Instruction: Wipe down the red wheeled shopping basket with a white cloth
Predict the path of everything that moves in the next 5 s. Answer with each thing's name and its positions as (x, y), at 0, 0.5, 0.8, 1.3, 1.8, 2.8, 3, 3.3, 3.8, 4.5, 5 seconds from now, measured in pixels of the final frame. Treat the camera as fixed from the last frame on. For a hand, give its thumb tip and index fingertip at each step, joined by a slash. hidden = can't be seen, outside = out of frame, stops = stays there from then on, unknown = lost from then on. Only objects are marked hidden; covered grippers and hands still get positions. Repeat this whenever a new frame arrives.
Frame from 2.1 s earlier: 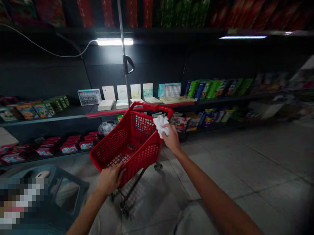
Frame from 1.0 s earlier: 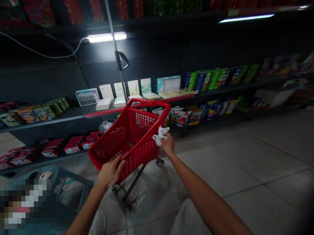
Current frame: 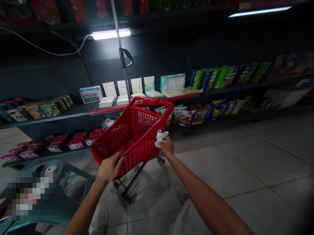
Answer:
red wheeled shopping basket: (132, 138) (133, 137) (132, 138) (132, 138) (131, 139) (130, 137) (130, 137) (130, 137) (131, 141) (121, 145) (119, 148)
white cloth: (161, 138) (119, 177) (134, 162) (146, 155) (129, 165) (143, 157) (146, 156) (155, 136) (163, 121) (150, 139) (143, 129)
left hand: (123, 158)/(120, 162) (123, 158)/(120, 161) (119, 157)/(117, 162) (123, 154)/(121, 160) (121, 155)/(118, 160) (118, 155)/(114, 160) (118, 154)/(113, 161) (118, 156)/(113, 161) (110, 157)/(106, 163) (132, 157)/(131, 146) (130, 157)/(125, 152)
right hand: (161, 142)/(162, 139) (113, 181)/(117, 176) (137, 160)/(138, 156) (143, 155)/(143, 154) (130, 161)/(131, 158) unknown

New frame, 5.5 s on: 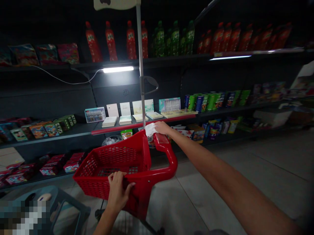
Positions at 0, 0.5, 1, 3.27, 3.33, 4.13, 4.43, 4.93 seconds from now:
red wheeled shopping basket: (126, 170) (126, 167) (126, 168) (129, 168) (130, 168) (127, 168) (130, 170) (126, 177)
white cloth: (151, 130) (159, 156) (164, 159) (156, 183) (164, 183) (173, 125) (161, 107) (160, 113)
left hand: (132, 182)/(128, 176) (132, 180)/(127, 175) (133, 180)/(127, 175) (165, 198)/(161, 172) (167, 200)/(165, 174) (123, 196)/(125, 204) (106, 202)/(111, 207) (77, 194)/(84, 199)
right hand: (155, 127)/(154, 128) (165, 157)/(159, 153) (173, 164)/(166, 157) (155, 187)/(153, 179) (163, 178)/(159, 172) (174, 130)/(174, 126) (160, 109)/(160, 107) (163, 114)/(157, 114)

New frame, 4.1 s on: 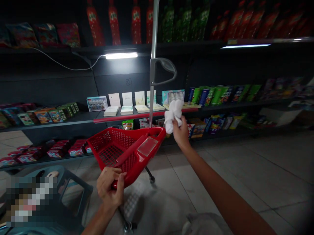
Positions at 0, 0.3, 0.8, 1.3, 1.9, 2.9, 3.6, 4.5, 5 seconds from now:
red wheeled shopping basket: (126, 151) (128, 154) (124, 159) (120, 157) (122, 151) (127, 151) (131, 151) (134, 147) (134, 145)
white cloth: (173, 115) (162, 97) (160, 103) (149, 129) (127, 156) (161, 145) (166, 149) (118, 167) (125, 184)
left hand: (121, 174)/(123, 180) (106, 178)/(111, 183) (81, 171)/(88, 176) (79, 166)/(81, 160) (124, 177)/(125, 166) (113, 160)/(110, 155) (113, 158)/(110, 152) (112, 156)/(114, 150) (118, 153)/(117, 148)
right hand: (174, 120)/(173, 117) (162, 99)/(162, 97) (163, 102)/(158, 103) (151, 132)/(146, 132) (129, 166)/(122, 160) (167, 150)/(164, 141) (170, 151)/(166, 144) (120, 170)/(118, 167) (128, 183)/(128, 182)

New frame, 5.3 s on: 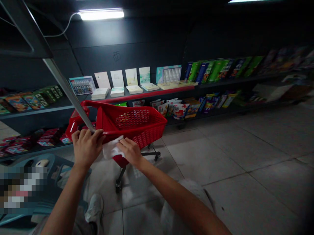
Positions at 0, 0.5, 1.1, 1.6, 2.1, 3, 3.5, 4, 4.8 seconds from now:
red wheeled shopping basket: (123, 129) (124, 130) (122, 130) (121, 132) (119, 130) (117, 132) (117, 132) (116, 131) (110, 132)
white cloth: (113, 148) (131, 169) (123, 160) (128, 140) (136, 142) hidden hidden (153, 132) (154, 127)
left hand: (104, 137)/(102, 132) (102, 137)/(100, 132) (100, 138)/(99, 133) (98, 139)/(97, 133) (95, 138)/(95, 133) (93, 138)/(92, 133) (94, 138)/(93, 133) (95, 139)/(92, 133) (87, 139)/(82, 132)
right hand: (119, 148)/(118, 148) (126, 162)/(123, 161) (125, 161)/(121, 159) (131, 144)/(128, 142) (141, 142)/(137, 140) unknown

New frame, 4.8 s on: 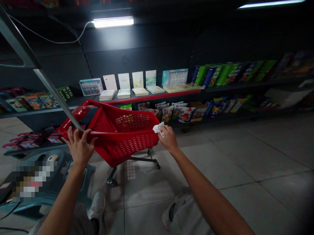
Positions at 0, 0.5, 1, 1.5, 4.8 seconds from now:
white cloth: (159, 129) (149, 141) (164, 136) (168, 131) hidden
right hand: (160, 133)/(158, 132) (149, 145)/(150, 139) (165, 133)/(166, 131) (170, 130)/(170, 126) unknown

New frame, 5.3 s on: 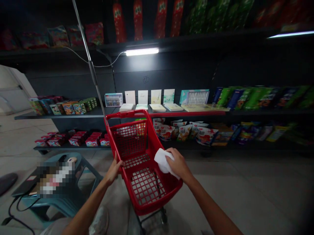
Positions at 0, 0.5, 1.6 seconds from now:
red wheeled shopping basket: (141, 163) (144, 171) (146, 168)

